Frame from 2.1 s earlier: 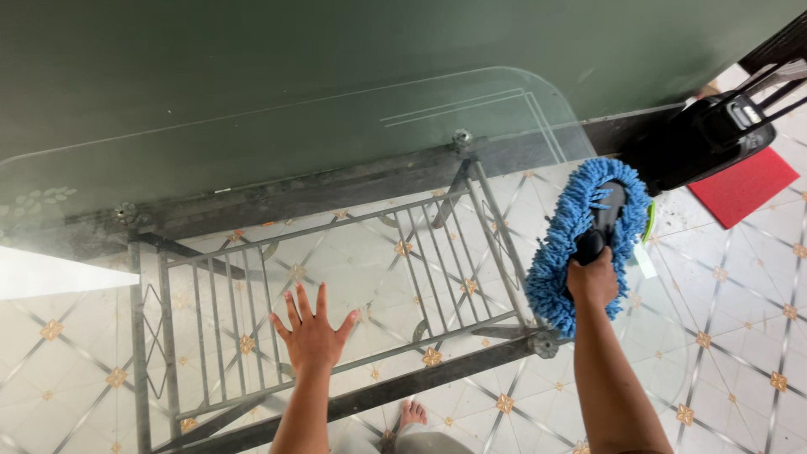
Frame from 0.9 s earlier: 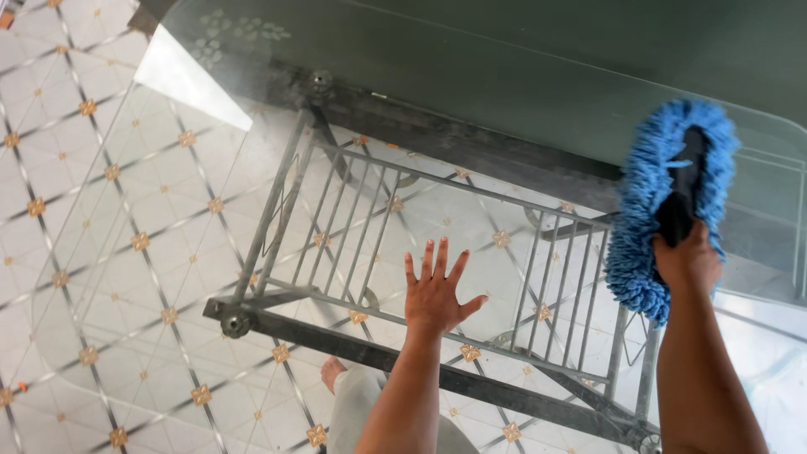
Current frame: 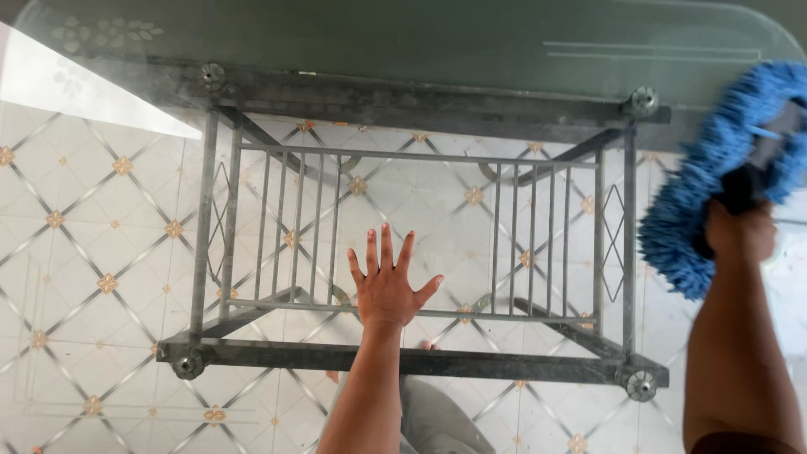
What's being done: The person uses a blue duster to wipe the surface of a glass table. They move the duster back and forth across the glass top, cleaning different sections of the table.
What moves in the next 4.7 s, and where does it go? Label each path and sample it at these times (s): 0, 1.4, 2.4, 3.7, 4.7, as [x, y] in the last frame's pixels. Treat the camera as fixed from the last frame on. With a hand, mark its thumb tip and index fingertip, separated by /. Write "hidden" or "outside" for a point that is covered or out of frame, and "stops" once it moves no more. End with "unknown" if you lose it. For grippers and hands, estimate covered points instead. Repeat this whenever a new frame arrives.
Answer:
blue microfiber duster with black handle: [738, 180] [570, 212] [418, 213] [276, 72] [356, 137]
left hand: [443, 277]/[411, 232] [414, 272]/[366, 235] [216, 331]/[163, 323] [222, 325]/[163, 313] [214, 338]/[144, 312]
right hand: [708, 202]/[757, 204] [559, 245]/[595, 222] [421, 248]/[446, 213] [279, 106]/[303, 75] [350, 169]/[384, 142]

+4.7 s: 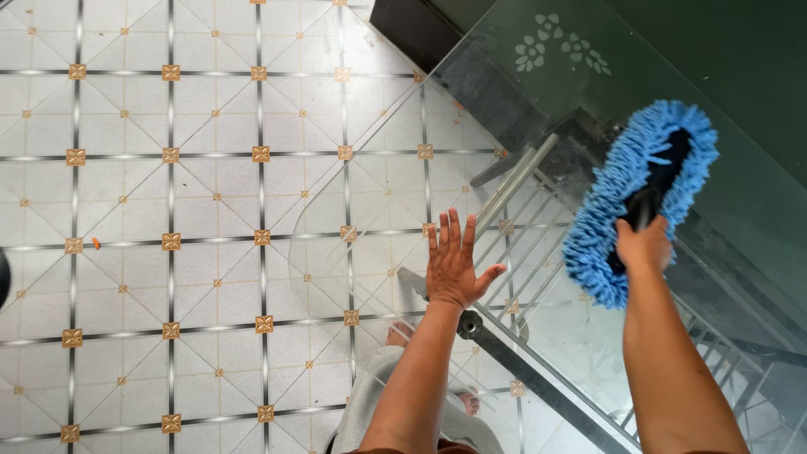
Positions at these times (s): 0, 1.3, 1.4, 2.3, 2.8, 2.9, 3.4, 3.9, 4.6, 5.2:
blue microfiber duster with black handle: [643, 203] [333, 265] [391, 289] [448, 271] [418, 150] [425, 163] [541, 155] [339, 176] [560, 346] [599, 382]
left hand: [505, 267]/[470, 215] [328, 317]/[319, 279] [379, 339]/[380, 303] [424, 309]/[436, 276] [417, 189]/[412, 152] [422, 202]/[418, 166] [516, 184]/[535, 151] [336, 210]/[323, 173] [546, 360]/[534, 337] [519, 329]/[497, 305]
right hand: [618, 221]/[659, 221] [508, 312]/[526, 288] [512, 311]/[529, 287] [534, 311]/[562, 298] [537, 312]/[563, 299] [540, 311]/[562, 298] [531, 313]/[549, 296] [525, 313]/[544, 297] [541, 367]/[571, 350] [580, 401]/[610, 383]

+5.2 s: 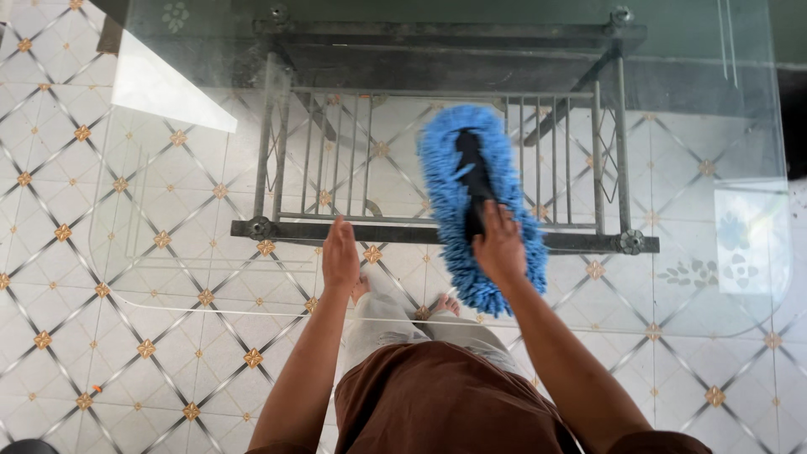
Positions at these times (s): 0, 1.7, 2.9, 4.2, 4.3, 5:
blue microfiber duster with black handle: [482, 207] [483, 206] [394, 105] [533, 267] [605, 251] [656, 296]
right hand: [478, 235]/[492, 200] [488, 232]/[504, 200] [401, 145]/[411, 103] [544, 301]/[558, 262] [597, 285]/[625, 254] [663, 337]/[690, 304]

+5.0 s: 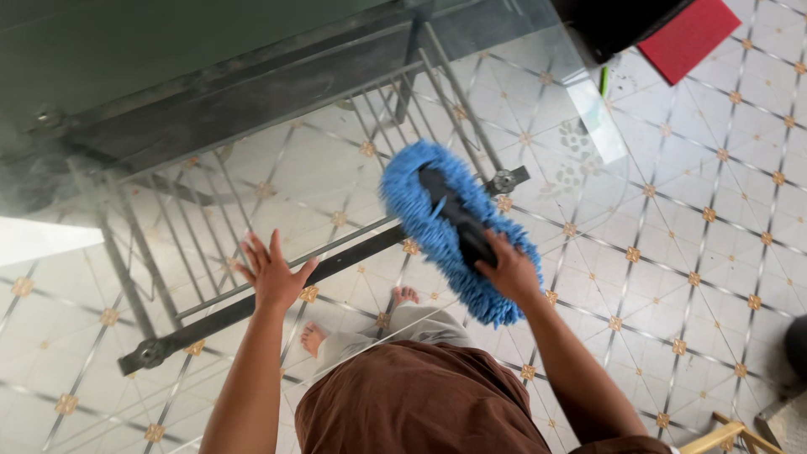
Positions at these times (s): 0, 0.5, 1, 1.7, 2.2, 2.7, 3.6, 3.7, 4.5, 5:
blue microfiber duster with black handle: [464, 232] [471, 176] [550, 205] [451, 219] [525, 85] [482, 187] [390, 175] [457, 125] [325, 114] [580, 203]
left hand: [316, 261]/[271, 230] [319, 241]/[274, 221] [328, 219]/[288, 202] [326, 218]/[293, 203] [332, 225]/[298, 208] [324, 226]/[293, 207] [301, 239]/[257, 221] [304, 241]/[262, 223] [310, 242]/[269, 222] [331, 242]/[289, 222]
right hand: [479, 263]/[489, 229] [479, 208]/[495, 178] [554, 238]/[578, 213] [471, 243]/[479, 207] [515, 114]/[543, 91] [493, 218]/[509, 182] [409, 207]/[422, 165] [461, 163]/[486, 127] [358, 152]/[364, 108] [560, 227]/[604, 204]

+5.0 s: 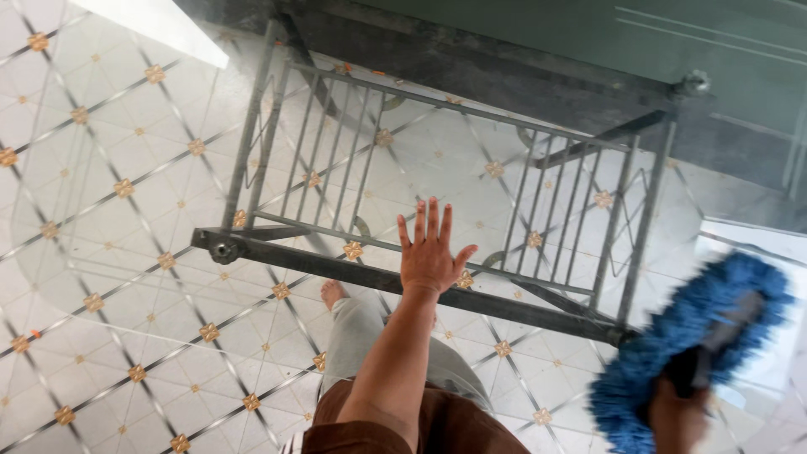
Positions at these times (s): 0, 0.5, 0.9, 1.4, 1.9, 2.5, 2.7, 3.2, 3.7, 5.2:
blue microfiber duster with black handle: [691, 357] [580, 244] [583, 294] [543, 267] [418, 243] [402, 278] [322, 225] [237, 170] [383, 208] [235, 168]
left hand: [477, 246]/[449, 204] [441, 248]/[418, 205] [335, 266]/[302, 238] [265, 254]/[236, 232] [276, 262]/[252, 247] [207, 268]/[173, 250] [200, 270]/[155, 250] [179, 274]/[123, 258] [169, 271]/[115, 253] [172, 279]/[120, 256]
right hand: [658, 365]/[712, 372] [573, 279]/[606, 257] [563, 321]/[603, 310] [521, 291]/[561, 281] [422, 279]/[447, 248] [397, 308]/[423, 281] [339, 258]/[355, 223] [265, 202]/[264, 161] [389, 246]/[408, 210] [261, 200]/[264, 159]

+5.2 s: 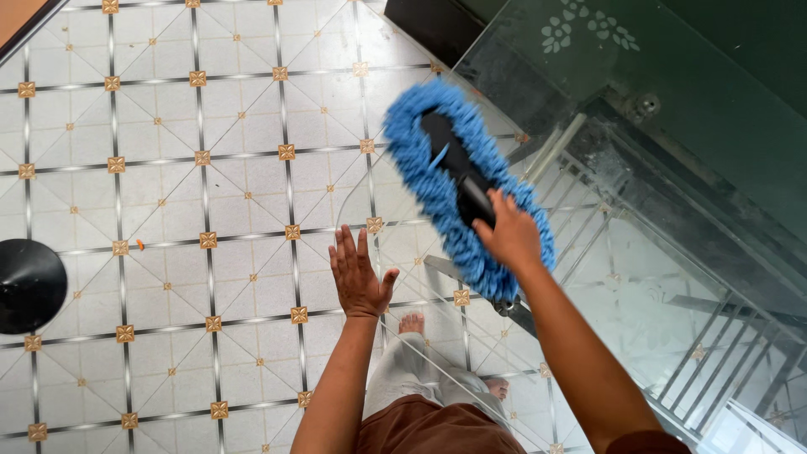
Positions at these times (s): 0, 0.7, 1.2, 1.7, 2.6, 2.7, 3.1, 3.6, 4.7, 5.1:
blue microfiber duster with black handle: [468, 189] [625, 147] [480, 247] [553, 169] [619, 300] [572, 306] [578, 413] [671, 416] outside outside
left hand: [399, 268]/[361, 230] [403, 273]/[364, 234] [400, 269]/[364, 233] [401, 271]/[362, 235] [409, 281]/[369, 247] [416, 279]/[375, 250] [588, 355]/[569, 305] [652, 420]/[640, 367] [642, 414]/[639, 369] [626, 415]/[626, 368]
right hand: [479, 225]/[496, 192] [599, 169]/[638, 169] [492, 277]/[510, 242] [542, 202]/[576, 180] [600, 328]/[633, 317] [569, 339]/[596, 317] [582, 453]/[600, 422] [657, 447]/[684, 435] outside outside

